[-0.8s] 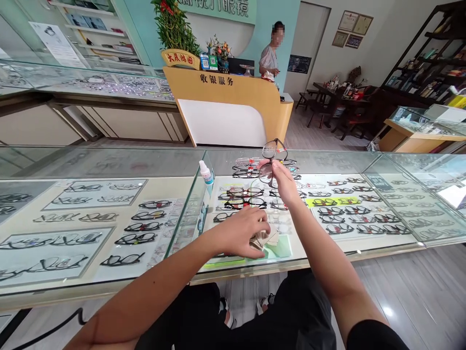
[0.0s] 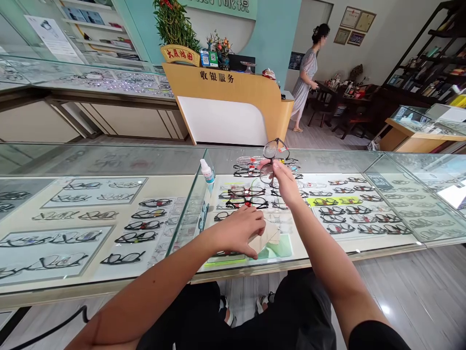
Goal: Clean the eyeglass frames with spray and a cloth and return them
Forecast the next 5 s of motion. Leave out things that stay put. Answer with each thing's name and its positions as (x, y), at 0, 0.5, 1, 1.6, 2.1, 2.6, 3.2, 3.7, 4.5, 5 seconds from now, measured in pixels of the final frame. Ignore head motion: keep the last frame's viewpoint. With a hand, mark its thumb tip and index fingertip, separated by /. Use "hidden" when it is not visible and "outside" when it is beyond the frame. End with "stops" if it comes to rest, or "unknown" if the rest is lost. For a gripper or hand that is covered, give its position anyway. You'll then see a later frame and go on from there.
beige cleaning cloth: (265, 236) (260, 232) (243, 200) (235, 184) (234, 208) (238, 196) (243, 183) (230, 176) (230, 174) (226, 176)
dark-rimmed eyeglasses: (273, 162) (274, 162) (273, 161) (268, 164) (253, 181) (269, 164) (265, 167) (256, 175) (249, 182) (240, 185)
left hand: (256, 255)/(258, 237) (254, 209)/(252, 219) (240, 184)/(239, 184) (230, 180)/(234, 173) (241, 190)/(245, 185) unknown
right hand: (274, 161)/(260, 166) (274, 161)/(261, 167) (275, 161)/(262, 167) (273, 166)/(258, 172) (259, 182)/(250, 193) (275, 163)/(261, 170) (271, 168)/(258, 173) (258, 176)/(247, 186) (250, 180)/(243, 195) (244, 188)/(233, 199)

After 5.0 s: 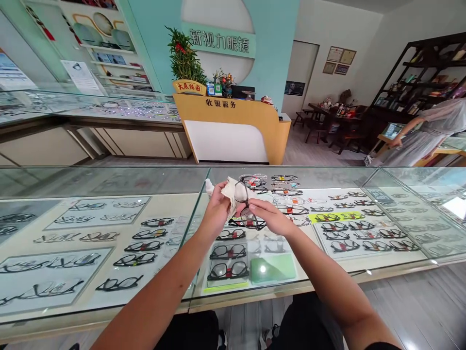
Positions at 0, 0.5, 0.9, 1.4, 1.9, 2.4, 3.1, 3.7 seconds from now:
left hand: (239, 192)/(232, 183) (242, 192)/(238, 188) (242, 192)/(240, 198) (237, 190)/(239, 202) (236, 190)/(239, 200) (238, 191)/(241, 200) (248, 200)/(242, 199) (245, 196)/(242, 199)

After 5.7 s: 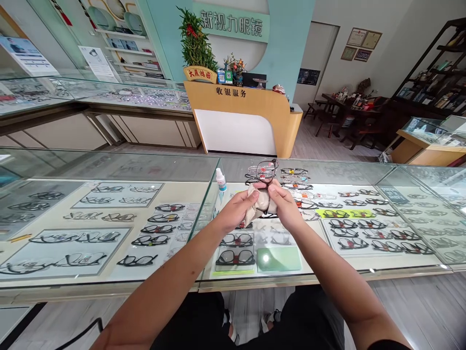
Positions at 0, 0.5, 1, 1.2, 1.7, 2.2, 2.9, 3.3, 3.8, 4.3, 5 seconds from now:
beige cleaning cloth: (258, 202) (260, 206) (259, 206) (261, 205) (261, 206) (262, 205) (263, 201) (261, 203) (260, 199) (269, 226) (260, 247)
dark-rimmed eyeglasses: (265, 185) (264, 186) (264, 186) (265, 184) (265, 184) (266, 184) (267, 184) (268, 184) (270, 183) (291, 172) (289, 188)
left hand: (260, 192)/(265, 194) (261, 189)/(260, 196) (263, 190)/(261, 196) (259, 189)/(260, 198) (260, 189)/(259, 199) (258, 188)/(259, 198) (267, 203)/(265, 198) (262, 195)/(262, 200) (256, 186)/(259, 195) (281, 238)/(273, 228) (265, 203)/(261, 185)
right hand: (268, 187)/(254, 188) (264, 190)/(249, 193) (264, 190)/(248, 194) (268, 187)/(253, 190) (267, 188)/(253, 191) (268, 188)/(252, 190) (269, 186)/(255, 186) (270, 185)/(256, 186) (272, 184)/(261, 189) (296, 171)/(283, 173) (292, 179)/(283, 196)

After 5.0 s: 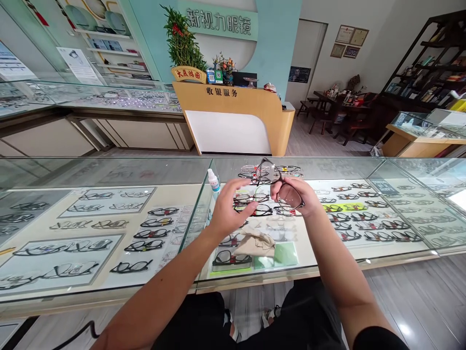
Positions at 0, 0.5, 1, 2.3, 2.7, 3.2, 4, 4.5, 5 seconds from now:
dark-rimmed eyeglasses: (279, 185) (267, 203) (254, 174) (255, 118) (256, 116) (259, 114) (256, 117) (255, 119) (262, 118)
left hand: (256, 201)/(253, 184) (261, 213)/(250, 179) (246, 179)/(230, 158) (246, 129)/(216, 95) (244, 128)/(216, 101) (246, 128)/(222, 99) (246, 130)/(219, 100) (250, 130)/(218, 99) (247, 131)/(226, 109)
right hand: (281, 176)/(274, 193) (268, 194)/(266, 212) (282, 165)/(269, 164) (275, 133)/(287, 112) (275, 132)/(292, 113) (278, 130)/(296, 111) (278, 132)/(288, 112) (277, 134)/(281, 115) (280, 129)/(296, 108)

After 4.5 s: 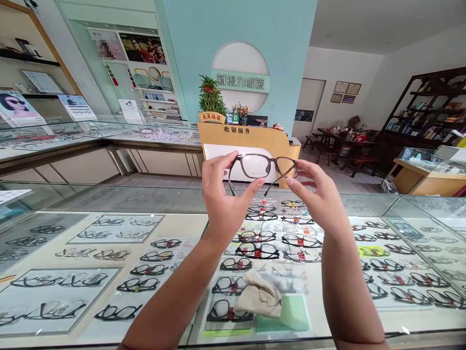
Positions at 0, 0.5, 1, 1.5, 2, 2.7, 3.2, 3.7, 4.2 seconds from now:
dark-rimmed eyeglasses: (268, 167) (274, 166) (272, 166) (271, 169) (275, 165) (263, 183) (259, 211) (261, 214) (262, 214)
left hand: (263, 177)/(239, 154) (261, 176)/(244, 157) (263, 178)/(241, 157) (264, 180)/(241, 160) (263, 178)/(245, 156) (253, 194)/(227, 170) (252, 218)/(232, 202) (255, 222)/(237, 204) (256, 223)/(239, 204)
right hand: (287, 179)/(291, 162) (291, 176)/(304, 158) (290, 178)/(299, 158) (288, 180)/(292, 162) (292, 177)/(307, 158) (279, 201)/(298, 173) (288, 210)/(282, 204) (290, 207)/(278, 207) (287, 207)/(275, 207)

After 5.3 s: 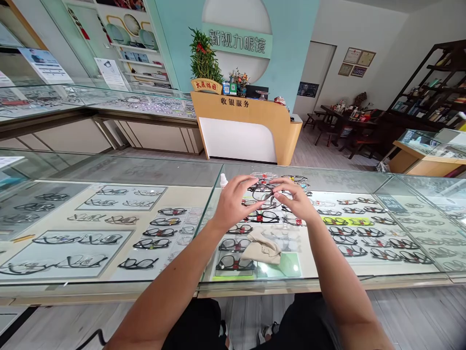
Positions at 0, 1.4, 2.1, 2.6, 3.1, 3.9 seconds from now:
thin-rimmed eyeglasses with yellow tag: hidden (295, 179) (295, 179) (297, 181) (297, 182) (286, 183)
left hand: (264, 201)/(259, 180) (263, 193)/(263, 192) (262, 184)/(260, 187) (261, 190)/(261, 194) (261, 194)/(260, 196) (262, 188)/(261, 187)
right hand: (273, 194)/(271, 195) (263, 193)/(260, 189) (298, 172)/(306, 192) (302, 169)/(309, 189) (300, 168)/(303, 187) (289, 182)/(294, 178)

